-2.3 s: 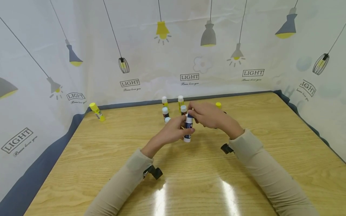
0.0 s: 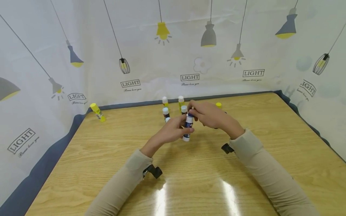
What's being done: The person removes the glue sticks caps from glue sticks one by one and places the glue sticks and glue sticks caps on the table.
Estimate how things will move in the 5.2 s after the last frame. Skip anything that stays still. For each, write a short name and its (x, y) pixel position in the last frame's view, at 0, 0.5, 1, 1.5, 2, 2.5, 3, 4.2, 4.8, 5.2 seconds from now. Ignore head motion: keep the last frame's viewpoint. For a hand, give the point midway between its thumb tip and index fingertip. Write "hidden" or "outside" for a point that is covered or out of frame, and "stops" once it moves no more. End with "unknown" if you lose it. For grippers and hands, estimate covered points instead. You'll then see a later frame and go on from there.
navy and white glue stick: (188, 128) (179, 120) (169, 119) (167, 130) (168, 136) stops
navy glue stick cap: (191, 113) (194, 109) (196, 109) (197, 110) (195, 112) (196, 113) (200, 116) (202, 120) stops
left hand: (193, 125) (184, 117) (173, 117) (172, 131) (171, 135) (173, 136) stops
right hand: (188, 112) (191, 107) (192, 107) (193, 109) (191, 111) (192, 114) (196, 116) (198, 120) (198, 122) (198, 124)

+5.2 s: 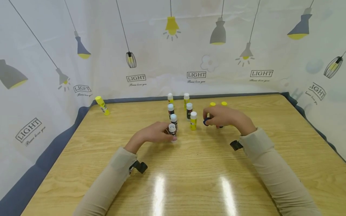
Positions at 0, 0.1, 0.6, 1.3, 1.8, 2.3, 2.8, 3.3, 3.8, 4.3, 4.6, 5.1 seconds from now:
navy glue stick cap: (207, 121) (207, 122) (208, 122) (210, 121) (215, 117) (228, 121) (238, 128) (237, 129) (227, 132) (225, 133) stops
left hand: (176, 136) (176, 136) (176, 136) (176, 136) (177, 136) (174, 134) (154, 118) (106, 91) (98, 104) (106, 107) stops
right hand: (204, 122) (204, 123) (204, 122) (207, 122) (212, 117) (225, 120) (236, 127) (232, 127) (226, 130) (222, 131) stops

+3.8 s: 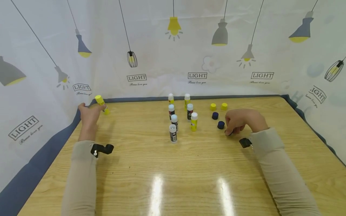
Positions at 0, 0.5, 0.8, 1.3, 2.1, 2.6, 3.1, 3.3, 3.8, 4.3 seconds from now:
yellow glue stick: (104, 107) (104, 106) (104, 106) (105, 107) (114, 107) (127, 105) (139, 100) (141, 98) (150, 102) (162, 108)
yellow glue stick cap: (99, 99) (99, 99) (100, 98) (100, 98) (110, 97) (124, 95) (138, 88) (139, 85) (150, 88) (166, 93)
left hand: (98, 103) (106, 107) (107, 107) (107, 104) (119, 103) (132, 101) (145, 97) (147, 96) (156, 101) (168, 107)
right hand: (226, 131) (223, 132) (222, 132) (222, 132) (221, 132) (220, 128) (216, 121) (216, 120) (212, 119) (199, 115)

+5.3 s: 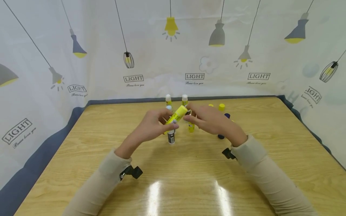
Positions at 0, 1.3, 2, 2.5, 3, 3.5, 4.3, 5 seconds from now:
yellow glue stick: (174, 120) (180, 124) (183, 128) stops
yellow glue stick cap: (183, 110) (191, 117) (192, 120) (191, 118) (192, 121) (192, 122) (190, 116) (191, 116)
left hand: (178, 122) (183, 125) (187, 131) (187, 128) (186, 130) (188, 130) (186, 126) (186, 128)
right hand: (184, 116) (190, 117) (193, 117) (193, 116) (194, 117) (193, 118) (188, 117) (187, 117)

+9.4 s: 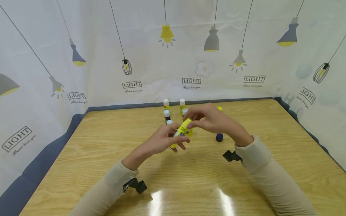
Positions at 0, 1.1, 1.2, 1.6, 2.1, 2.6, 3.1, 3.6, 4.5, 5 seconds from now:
yellow glue stick: (180, 134) (179, 133) (178, 132) (180, 130) (177, 126) (184, 129) (190, 133) stops
yellow glue stick cap: (188, 122) (189, 121) (189, 120) (191, 118) (204, 108) (206, 110) (217, 115) (223, 117) (231, 131) (231, 132)
left hand: (187, 133) (183, 126) (184, 127) (185, 127) (180, 124) (187, 127) (191, 129) (193, 131) (174, 108) (169, 105)
right hand: (185, 124) (185, 122) (185, 122) (187, 121) (201, 111) (201, 112) (213, 116) (219, 119) (226, 132) (225, 133)

